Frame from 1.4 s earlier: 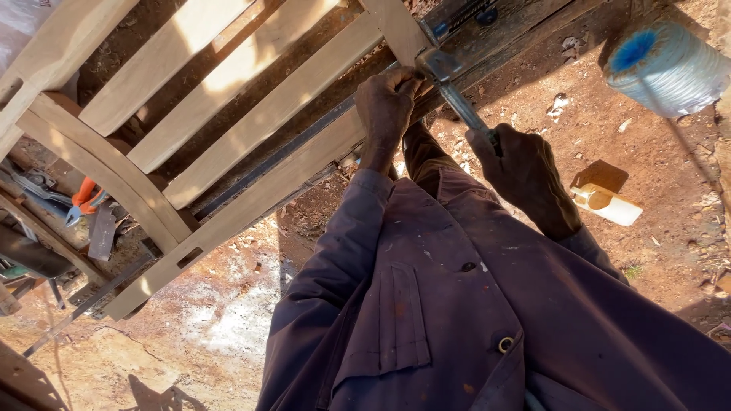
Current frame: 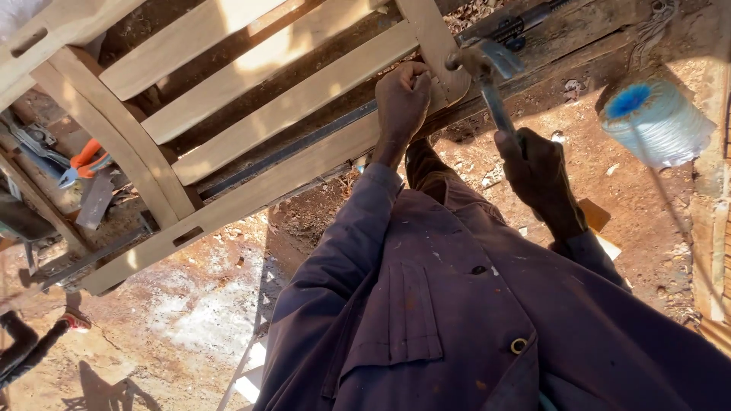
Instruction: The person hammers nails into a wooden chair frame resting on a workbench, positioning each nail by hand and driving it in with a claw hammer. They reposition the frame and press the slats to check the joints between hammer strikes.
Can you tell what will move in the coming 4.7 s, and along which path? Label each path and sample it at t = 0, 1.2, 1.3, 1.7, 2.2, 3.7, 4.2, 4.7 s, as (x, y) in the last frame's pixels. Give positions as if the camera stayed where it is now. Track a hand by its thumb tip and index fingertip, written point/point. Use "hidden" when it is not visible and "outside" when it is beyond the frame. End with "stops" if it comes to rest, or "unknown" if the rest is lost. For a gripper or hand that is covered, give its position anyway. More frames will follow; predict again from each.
claw hammer with green grip: (496, 105) (489, 121) (490, 103) (506, 98) (530, 110) outside stops
left hand: (426, 73)/(433, 80) (428, 71)/(433, 79) (424, 70)/(431, 81) (426, 70)/(430, 80) (428, 70)/(431, 74) (323, 65)/(342, 101) (334, 62)/(348, 80) (325, 64)/(338, 81)
right hand: (501, 136)/(518, 163) (490, 146)/(510, 164) (494, 133)/(509, 156) (500, 129)/(517, 156) (513, 135)/(498, 170) outside unknown

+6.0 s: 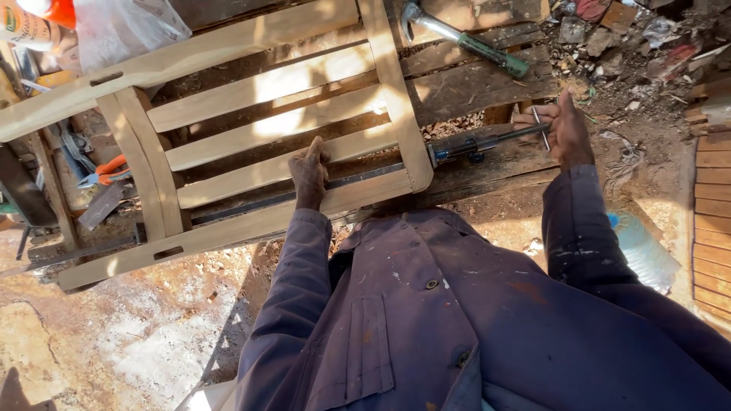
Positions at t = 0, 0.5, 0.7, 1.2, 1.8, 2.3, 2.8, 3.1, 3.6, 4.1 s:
slatted wooden chair frame: (257, 131) (257, 131) (257, 131) (257, 131) (256, 134) (258, 132) (263, 131) (258, 138) (270, 134) (269, 177)
long metal bar clamp with blue jaw: (343, 182) (282, 198) (286, 197) (289, 192) (297, 198) stops
bunch of small nails: hidden hidden hidden hidden (204, 198) (171, 192) hidden hidden hidden hidden
left hand: (320, 136)/(329, 154) (315, 138)/(325, 159) (317, 139)/(327, 160) (310, 141)/(321, 161) (153, 196)/(204, 172) (122, 186)/(176, 165) (97, 166)/(120, 169) (102, 145)/(130, 174) (125, 162)/(131, 161) (80, 200)/(100, 190)
right hand: (573, 86)/(524, 108) (564, 121)/(539, 147) (554, 106)/(536, 117) (553, 121)/(552, 113) (421, 166)/(445, 195) (420, 151)/(431, 181) (407, 139)/(416, 146) (400, 140)/(411, 157) (425, 175)/(422, 150) (470, 245)/(474, 224)

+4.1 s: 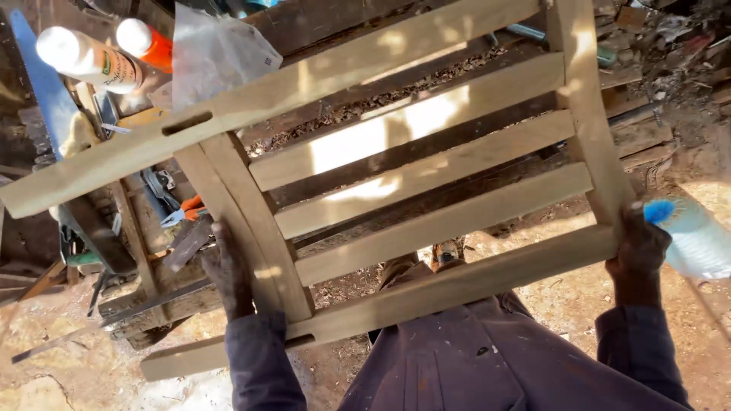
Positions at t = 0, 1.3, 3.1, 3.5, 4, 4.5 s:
slatted wooden chair frame: (383, 188) (413, 283) (418, 249) (387, 263) (439, 241) (461, 221)
left hand: (220, 226)/(226, 218) (281, 323)/(288, 357) (265, 285)/(277, 318) (277, 245)/(284, 275) (480, 96)/(465, 106) (535, 107)/(495, 103)
right hand: (616, 229)/(635, 201) (617, 297)/(634, 290) unknown

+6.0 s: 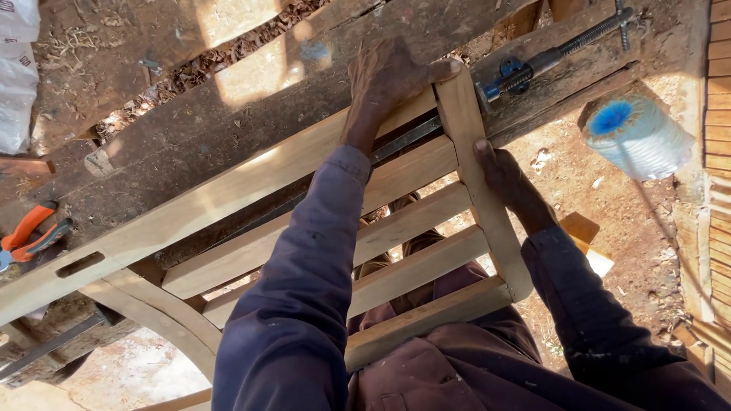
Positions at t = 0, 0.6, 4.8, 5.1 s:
slatted wooden chair frame: (365, 240) (367, 246) (308, 268) (360, 248)
left hand: (458, 64)/(399, 66) (452, 66)/(396, 76) (377, 77)/(346, 94) (444, 70)/(394, 81)
right hand: (478, 144)/(493, 178) (631, 61)/(632, 74) unknown

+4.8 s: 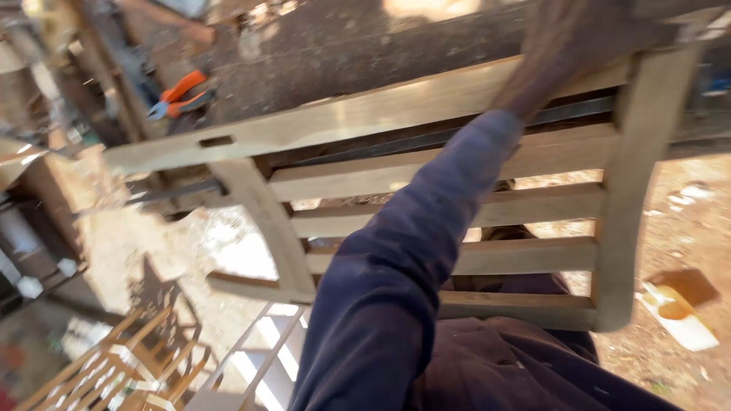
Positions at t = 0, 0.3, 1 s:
slatted wooden chair frame: (383, 215) (442, 215) (455, 216)
left hand: (550, 25)/(501, 37) (648, 38)/(571, 36) (651, 41)/(560, 34)

